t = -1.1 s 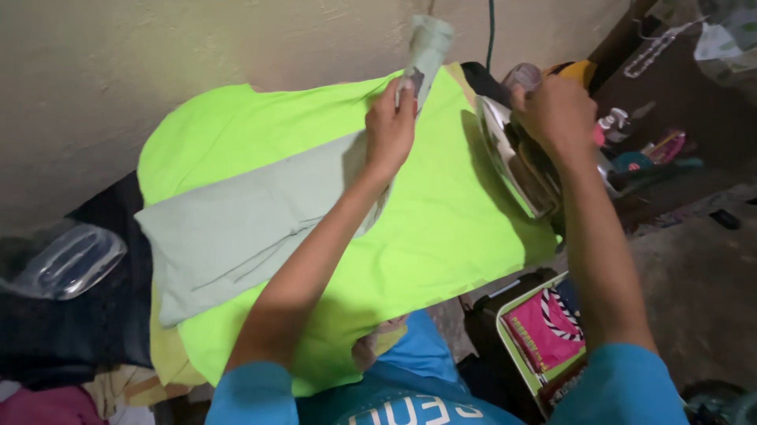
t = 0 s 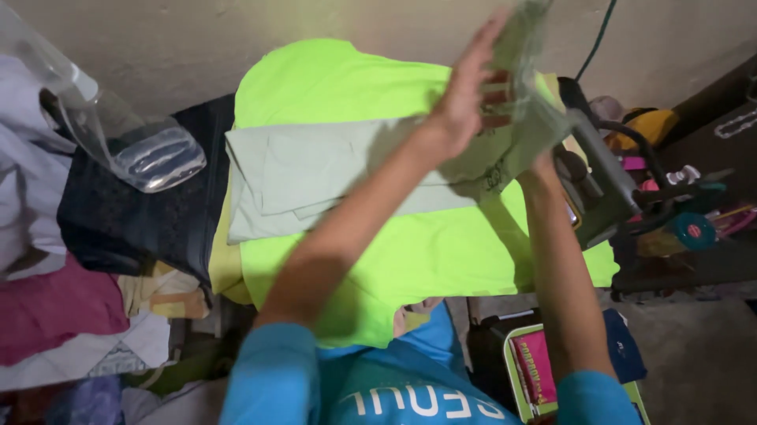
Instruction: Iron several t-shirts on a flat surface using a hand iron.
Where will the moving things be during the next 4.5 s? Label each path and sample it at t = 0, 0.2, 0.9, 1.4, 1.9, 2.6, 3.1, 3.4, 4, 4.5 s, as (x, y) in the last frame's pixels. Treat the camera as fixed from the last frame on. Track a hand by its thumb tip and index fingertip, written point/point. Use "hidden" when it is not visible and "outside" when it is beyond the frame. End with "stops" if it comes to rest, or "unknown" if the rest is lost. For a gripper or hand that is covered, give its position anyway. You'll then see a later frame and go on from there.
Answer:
pale green printed t-shirt: (390, 165) (360, 169) (351, 173) (438, 169) (375, 173) (381, 170) stops
dark gray electric iron: (591, 183) (591, 183) (591, 183) (591, 183) (591, 183) (567, 179) (489, 173) (435, 151) (449, 201) (460, 219)
left hand: (487, 39)/(502, 41) (426, 125)/(425, 125) (412, 179)/(395, 140) (418, 150)/(408, 124) (348, 138)/(351, 132) (391, 199)/(345, 147) (384, 205)/(331, 162) (386, 208)/(329, 161) (338, 185)/(330, 166) (367, 219)/(350, 171)
right hand: (516, 103)/(501, 63) (406, 159)/(407, 121) (456, 152)/(481, 136) (535, 109)/(549, 82) (389, 151)/(394, 122) (552, 150)/(601, 129) (489, 141)/(539, 140) (410, 120)/(459, 111) (447, 197)/(483, 173) (456, 234)/(501, 211)

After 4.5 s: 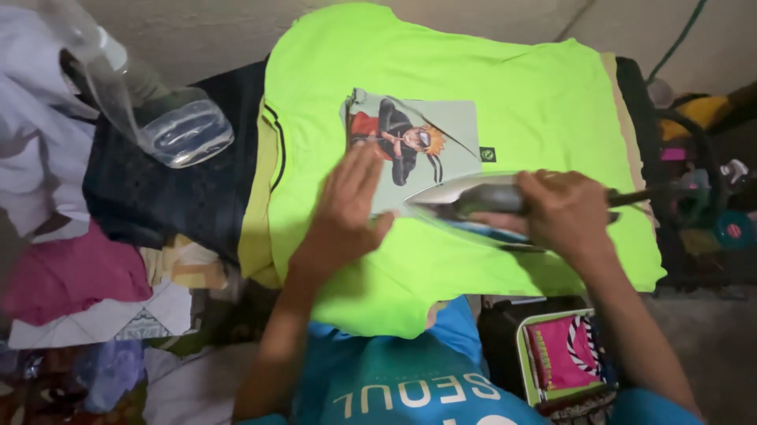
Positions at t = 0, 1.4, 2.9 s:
pale green printed t-shirt: (414, 151) (429, 172) (433, 169)
dark gray electric iron: (491, 210) (536, 159) (551, 125)
left hand: (389, 205)/(373, 153) (386, 189)/(361, 159) (432, 212)/(396, 155)
right hand: (480, 223)/(530, 201) (526, 141)/(574, 139) (515, 94)/(564, 104)

